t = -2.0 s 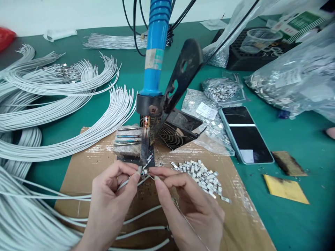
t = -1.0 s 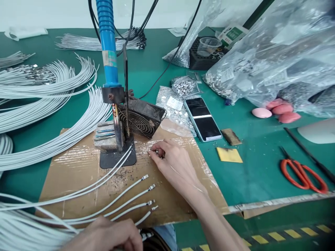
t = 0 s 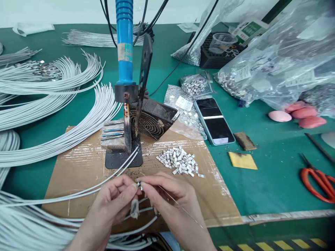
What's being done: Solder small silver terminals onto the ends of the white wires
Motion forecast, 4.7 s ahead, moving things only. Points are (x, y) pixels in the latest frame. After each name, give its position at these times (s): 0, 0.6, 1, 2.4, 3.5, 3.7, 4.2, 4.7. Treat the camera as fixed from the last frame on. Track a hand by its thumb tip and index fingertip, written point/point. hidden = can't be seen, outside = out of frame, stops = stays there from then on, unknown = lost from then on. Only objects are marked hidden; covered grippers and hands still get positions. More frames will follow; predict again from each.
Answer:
thin silver solder wire: (181, 206) (194, 198) (181, 209) (186, 214) (187, 205) (189, 197) (177, 206) (175, 215)
white wire: (126, 195) (127, 199) (126, 199) (122, 202) (122, 194) (121, 193) (123, 192) (125, 196)
small silver terminal: (140, 186) (159, 184) (143, 194) (145, 198) (154, 186) (156, 181) (143, 189) (143, 190)
left hand: (143, 180)/(134, 198) (145, 185)/(136, 203) (143, 185)/(133, 202) (142, 190)/(134, 207) (145, 183)/(137, 192) (145, 182)/(136, 189) (144, 183)/(138, 190) (149, 182)/(137, 192)
right hand: (142, 184)/(134, 181) (156, 178)/(149, 179) (141, 189)/(135, 188) (142, 192)/(139, 198) (155, 184)/(145, 186) (156, 175)/(152, 177) (144, 184)/(136, 185) (145, 190)/(138, 189)

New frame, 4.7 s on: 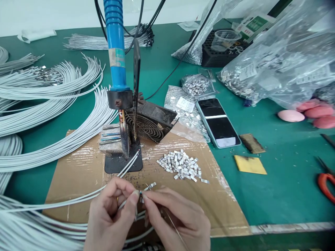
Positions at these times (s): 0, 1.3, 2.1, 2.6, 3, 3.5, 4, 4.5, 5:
thin silver solder wire: (174, 227) (182, 221) (188, 209) (182, 216) (179, 223) (185, 212) (184, 213) (178, 206) (162, 195)
white wire: (122, 204) (122, 204) (122, 203) (122, 203) (121, 202) (124, 204) (124, 204) (119, 189) (112, 176)
small silver terminal: (141, 198) (147, 199) (157, 192) (148, 196) (142, 195) (145, 197) (145, 198) (142, 181) (132, 166)
left hand: (147, 190)/(135, 199) (139, 189)/(135, 201) (142, 195)/(135, 203) (141, 193)/(135, 202) (142, 193)/(135, 203) (144, 198)/(139, 206) (143, 200)/(138, 206) (136, 183)/(132, 189) (129, 167)/(126, 174)
right hand: (144, 197)/(135, 196) (148, 197)/(141, 195) (162, 191)/(157, 192) (151, 194)/(146, 196) (148, 198)/(139, 196) (148, 191)/(143, 190) (148, 192)/(142, 190) (168, 180)/(156, 178) (147, 175)/(148, 187)

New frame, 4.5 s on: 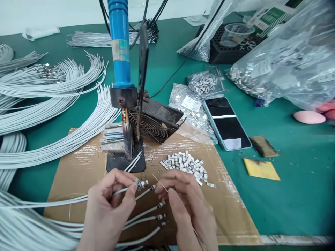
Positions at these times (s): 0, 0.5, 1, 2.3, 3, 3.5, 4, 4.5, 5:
thin silver solder wire: (183, 212) (166, 200) (164, 193) stops
white wire: (120, 191) (114, 177) (111, 172) stops
small silver terminal: (144, 183) (134, 167) (130, 163) stops
left hand: (138, 185)/(134, 192) (131, 169)/(128, 175) (129, 164)/(124, 168) (128, 161)/(124, 167) (127, 161)/(124, 167) (129, 164)/(123, 169) (128, 163)/(123, 169) (129, 164)/(124, 169) (127, 163)/(125, 169)
right hand: (172, 183)/(160, 181) (150, 177)/(151, 190) (147, 168)/(148, 183) (148, 169)/(149, 186) (146, 168)/(148, 186) (146, 169)/(148, 186) (145, 168)/(147, 185) stops

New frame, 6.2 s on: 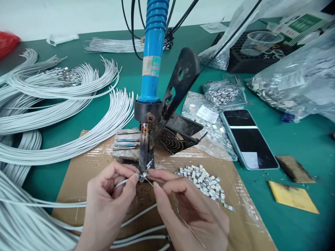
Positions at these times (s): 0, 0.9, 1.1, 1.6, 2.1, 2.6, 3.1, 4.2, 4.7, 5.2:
thin silver solder wire: (181, 218) (181, 218) (181, 218) (180, 220) (180, 220) (185, 227) (207, 250) outside (225, 243) (237, 244)
white wire: (121, 183) (122, 183) (122, 183) (121, 183) (122, 183) (130, 216) (140, 225) (152, 203) stops
white wire: hidden hidden hidden hidden hidden (136, 183) (136, 183) hidden (133, 210) (131, 208)
small silver terminal: (143, 175) (144, 176) (144, 176) (144, 176) (144, 176) (152, 198) (160, 208) (169, 193) stops
left hand: (139, 175)/(135, 181) (141, 175)/(137, 182) (139, 174)/(136, 181) (139, 175)/(136, 182) (140, 174)/(137, 182) (153, 202)/(146, 210) (125, 202)/(128, 202) unknown
right hand: (155, 184)/(159, 201) (155, 183)/(157, 199) (154, 182)/(156, 199) (154, 184)/(155, 202) (155, 184)/(155, 201) (159, 190)/(158, 207) (164, 198)/(164, 218) (204, 202)/(177, 204) (180, 176)/(175, 181) (181, 194)/(178, 194)

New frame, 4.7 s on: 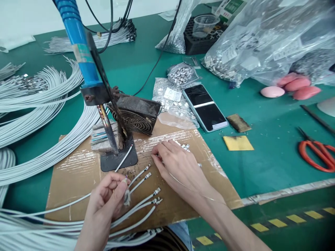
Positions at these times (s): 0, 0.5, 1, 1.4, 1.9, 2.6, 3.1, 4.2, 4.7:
thin silver solder wire: (194, 191) (196, 186) (191, 188) (178, 200) (175, 202) (170, 204) (174, 208) (178, 210) (178, 210)
white wire: (118, 191) (117, 191) (129, 206) (124, 197) (124, 199) (122, 208) (121, 207) (119, 213) (118, 212)
small silver terminal: hidden (157, 167) (155, 168) (140, 184) (137, 190) (135, 198) (136, 197) (138, 204) (141, 203)
left hand: (130, 179)/(126, 184) (129, 177)/(129, 177) (139, 197)/(143, 204) (136, 186)/(133, 202) (137, 188)/(134, 202) (132, 195)/(132, 210) (135, 196)/(132, 211) (142, 201)/(131, 213) (136, 197)/(136, 216)
right hand: (157, 153)/(154, 158) (156, 165)/(154, 166) (153, 168)/(154, 171) (139, 184)/(136, 190) (136, 188)/(132, 193) (134, 198)/(135, 198) (136, 193)/(127, 196) (134, 203)/(131, 207) (139, 199)/(132, 209)

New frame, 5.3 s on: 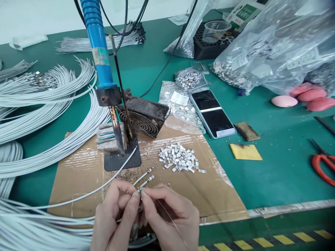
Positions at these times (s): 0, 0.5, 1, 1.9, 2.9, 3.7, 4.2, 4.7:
thin silver solder wire: (173, 222) (170, 218) (184, 202) (176, 214) (182, 205) (177, 203) (158, 186) (154, 182)
white wire: (123, 215) (118, 210) (117, 205) (117, 205) (121, 206) (121, 198) (108, 180) (107, 173)
small silver terminal: (140, 192) (138, 192) (147, 186) (140, 191) (142, 191) (142, 187) (129, 164) (125, 158)
left hand: (142, 189)/(137, 204) (141, 184)/(131, 201) (136, 186)/(129, 198) (138, 186)/(130, 198) (142, 196)/(136, 202) (142, 189)/(135, 194) (125, 168)/(121, 175) (123, 161)/(120, 167)
right hand: (140, 192)/(135, 197) (142, 195)/(129, 194) (147, 183)/(144, 182) (144, 194)/(135, 189) (143, 187)/(138, 186) (147, 180)/(136, 178) (153, 166)/(153, 184) (139, 164)/(138, 176)

